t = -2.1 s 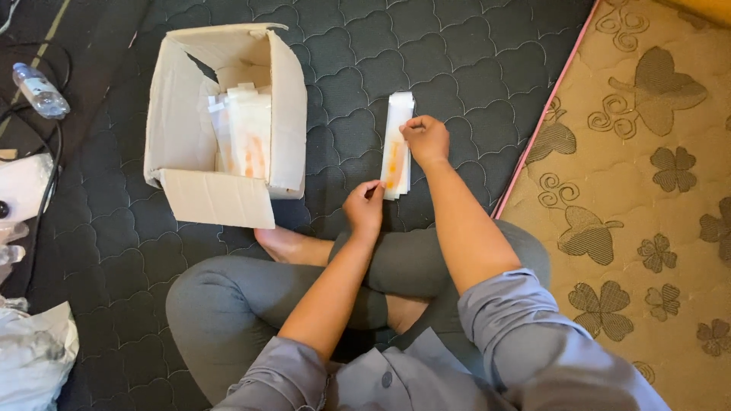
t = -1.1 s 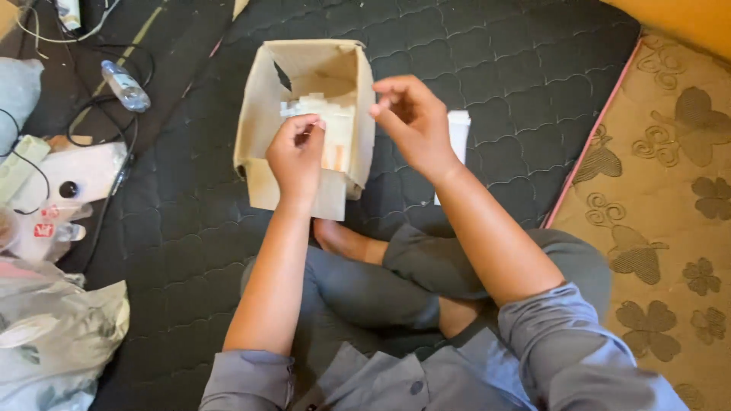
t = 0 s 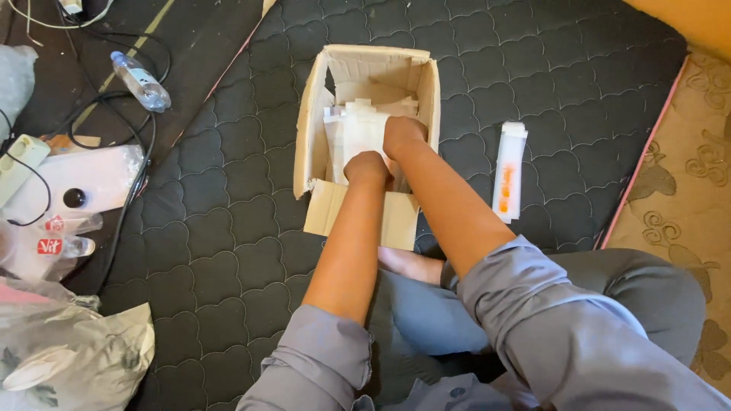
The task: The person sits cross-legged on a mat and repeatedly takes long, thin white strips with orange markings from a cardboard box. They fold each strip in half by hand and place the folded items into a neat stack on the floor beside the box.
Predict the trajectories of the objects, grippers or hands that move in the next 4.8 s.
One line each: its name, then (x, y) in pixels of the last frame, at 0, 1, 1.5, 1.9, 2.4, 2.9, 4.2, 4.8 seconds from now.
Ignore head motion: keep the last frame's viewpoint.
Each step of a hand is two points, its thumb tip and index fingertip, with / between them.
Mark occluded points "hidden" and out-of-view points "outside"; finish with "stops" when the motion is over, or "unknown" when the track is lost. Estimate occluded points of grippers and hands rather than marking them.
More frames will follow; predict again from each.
translucent white strip with orange markings: hidden (383, 133) (383, 78) (514, 139) (528, 176) (536, 174) (557, 169) (551, 156)
left hand: (384, 179)/(377, 173) (376, 164)/(373, 158) (373, 123)/(371, 100) (488, 171)/(489, 153) (515, 202)/(512, 189) (528, 197)/(518, 188) (546, 202)/(527, 200) (523, 215)/(518, 209)
right hand: (398, 143)/(397, 140) (395, 128)/(394, 111) (393, 75)/(405, 41) (542, 112)/(539, 109) (545, 150)/(547, 145) (555, 150)/(554, 148) (586, 137)/(583, 133) (577, 154)/(580, 129)

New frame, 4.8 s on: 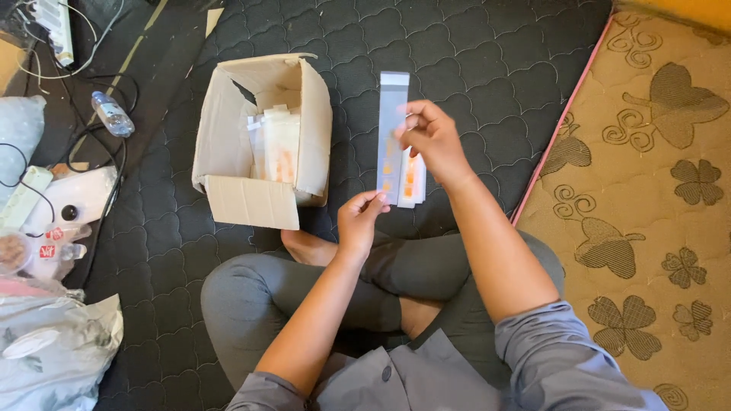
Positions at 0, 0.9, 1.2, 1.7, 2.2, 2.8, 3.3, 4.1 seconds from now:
translucent white strip with orange markings: (391, 139) (385, 149) (397, 160) (397, 160) (398, 160) (396, 159) (396, 145) (369, 121)
left hand: (384, 196)/(384, 191) (388, 204)/(388, 201) (393, 214)/(394, 208) (394, 214)/(395, 208) (399, 216)/(396, 210) (398, 216)/(395, 209) (375, 200)/(373, 195) (327, 122)/(332, 121)
right hand: (400, 135)/(399, 112) (397, 146)/(393, 133) (407, 128)/(405, 127) (407, 128)/(407, 126) (406, 128)/(405, 127) (406, 128)/(406, 126) (417, 118)/(417, 118) (408, 131)/(415, 123)

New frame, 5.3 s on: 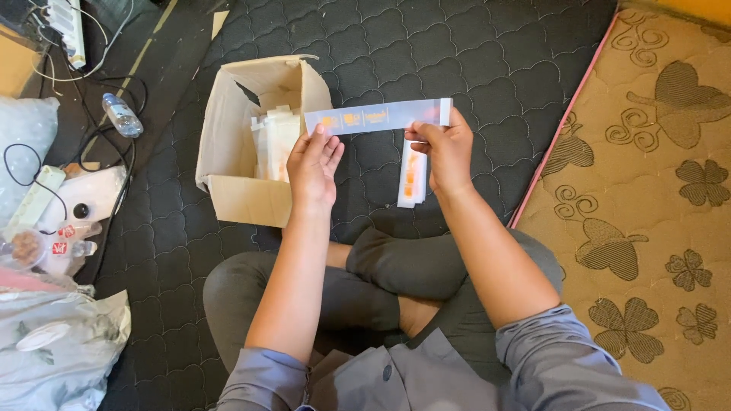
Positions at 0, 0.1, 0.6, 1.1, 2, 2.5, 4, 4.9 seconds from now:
translucent white strip with orange markings: (378, 116) (380, 115) (420, 133) (393, 127) (371, 128) (366, 126) (368, 135) (391, 149)
left hand: (321, 126)/(323, 130) (321, 127)/(324, 132) (361, 142)/(361, 142) (335, 141)/(335, 139) (315, 141)/(311, 139) (309, 146)/(303, 135) (311, 156)/(303, 150) (332, 163)/(327, 156)
right hand: (417, 125)/(425, 116) (420, 123)/(427, 115) (381, 147)/(385, 141) (396, 135)/(403, 131) (411, 124)/(421, 120) (422, 121)/(423, 115) (409, 133)/(409, 111) (370, 157)/(378, 153)

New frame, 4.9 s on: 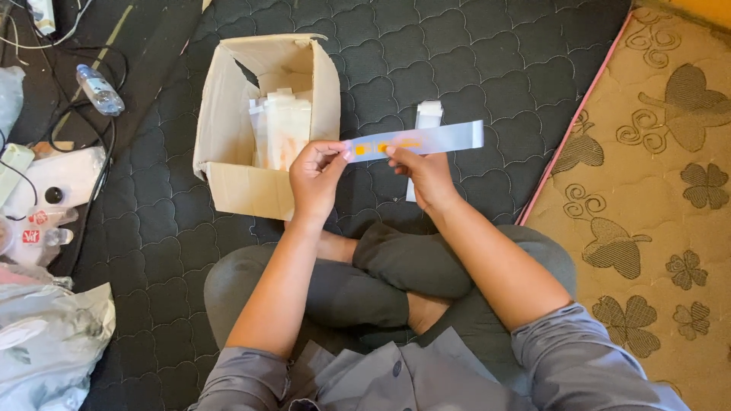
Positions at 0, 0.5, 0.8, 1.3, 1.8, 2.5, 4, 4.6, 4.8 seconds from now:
translucent white strip with orange markings: (412, 140) (370, 133) (361, 134) (358, 134) (344, 158) (352, 137) (421, 146) (386, 142) (389, 142)
left hand: (349, 154)/(345, 146) (309, 141)/(301, 132) (301, 139)/(293, 130) (318, 140)/(301, 120) (379, 165)/(366, 148) (308, 136)/(298, 131) (410, 202)/(408, 195) (387, 179)/(382, 170) (394, 185)/(389, 176)
right hand: (388, 148)/(395, 145) (405, 135)/(413, 130) (405, 136)/(411, 132) (406, 135)/(410, 131) (379, 159)/(385, 152) (400, 143)/(406, 137) (429, 118)/(437, 106) (396, 173)/(389, 148) (401, 165)/(397, 144)

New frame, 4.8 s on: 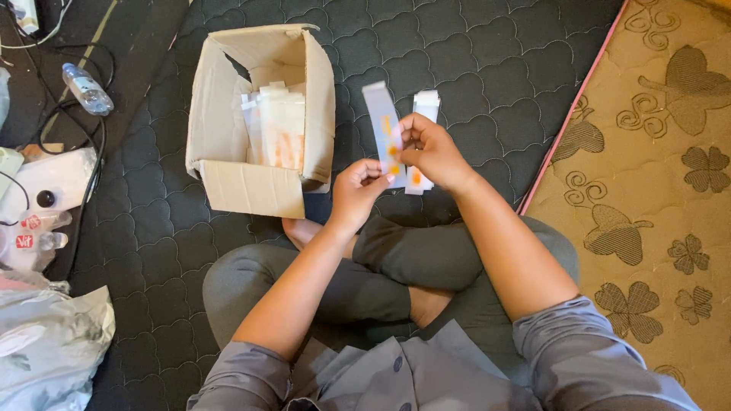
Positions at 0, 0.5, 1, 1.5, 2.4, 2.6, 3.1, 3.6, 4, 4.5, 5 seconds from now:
translucent white strip with orange markings: (386, 134) (418, 145) (411, 144) (382, 158) (422, 124) (419, 125) (420, 143) (421, 146) (421, 144) (419, 144) (390, 145)
left hand: (393, 178)/(387, 168) (408, 200)/(406, 190) (409, 193)/(407, 188) (370, 149)/(371, 144) (399, 179)/(402, 171) (400, 178)/(403, 168) (401, 188)/(401, 181) (404, 188)/(401, 181) (404, 187)/(402, 181) (404, 186)/(403, 180) (306, 121)/(307, 117)
right hand: (399, 157)/(394, 135) (428, 114)/(430, 110) (426, 108)/(425, 107) (390, 136)/(390, 133) (442, 92)/(440, 90) (434, 102)/(436, 88) (431, 124)/(434, 112) (434, 127)/(436, 115) (435, 127)/(436, 116) (429, 124)/(430, 114) (368, 127)/(359, 123)

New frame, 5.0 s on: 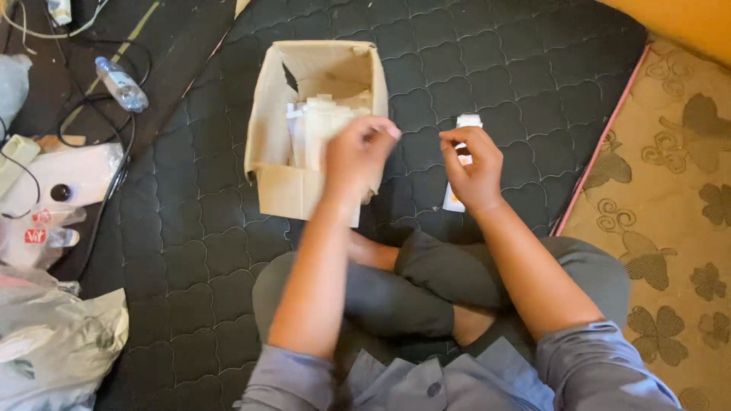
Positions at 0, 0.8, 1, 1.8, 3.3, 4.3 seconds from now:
translucent white strip with orange markings: hidden hidden hidden (345, 142) (323, 99) (482, 168)
left hand: (395, 131)/(394, 128) (343, 167)/(330, 164) (340, 169)/(331, 164) (345, 169)/(331, 163) (325, 118)/(327, 121) (485, 130)/(477, 134)
right hand: (448, 142)/(442, 137) (354, 116)/(356, 117) (360, 117)/(363, 119) (344, 110)/(346, 114) (334, 92)/(326, 83) (495, 138)/(489, 134)

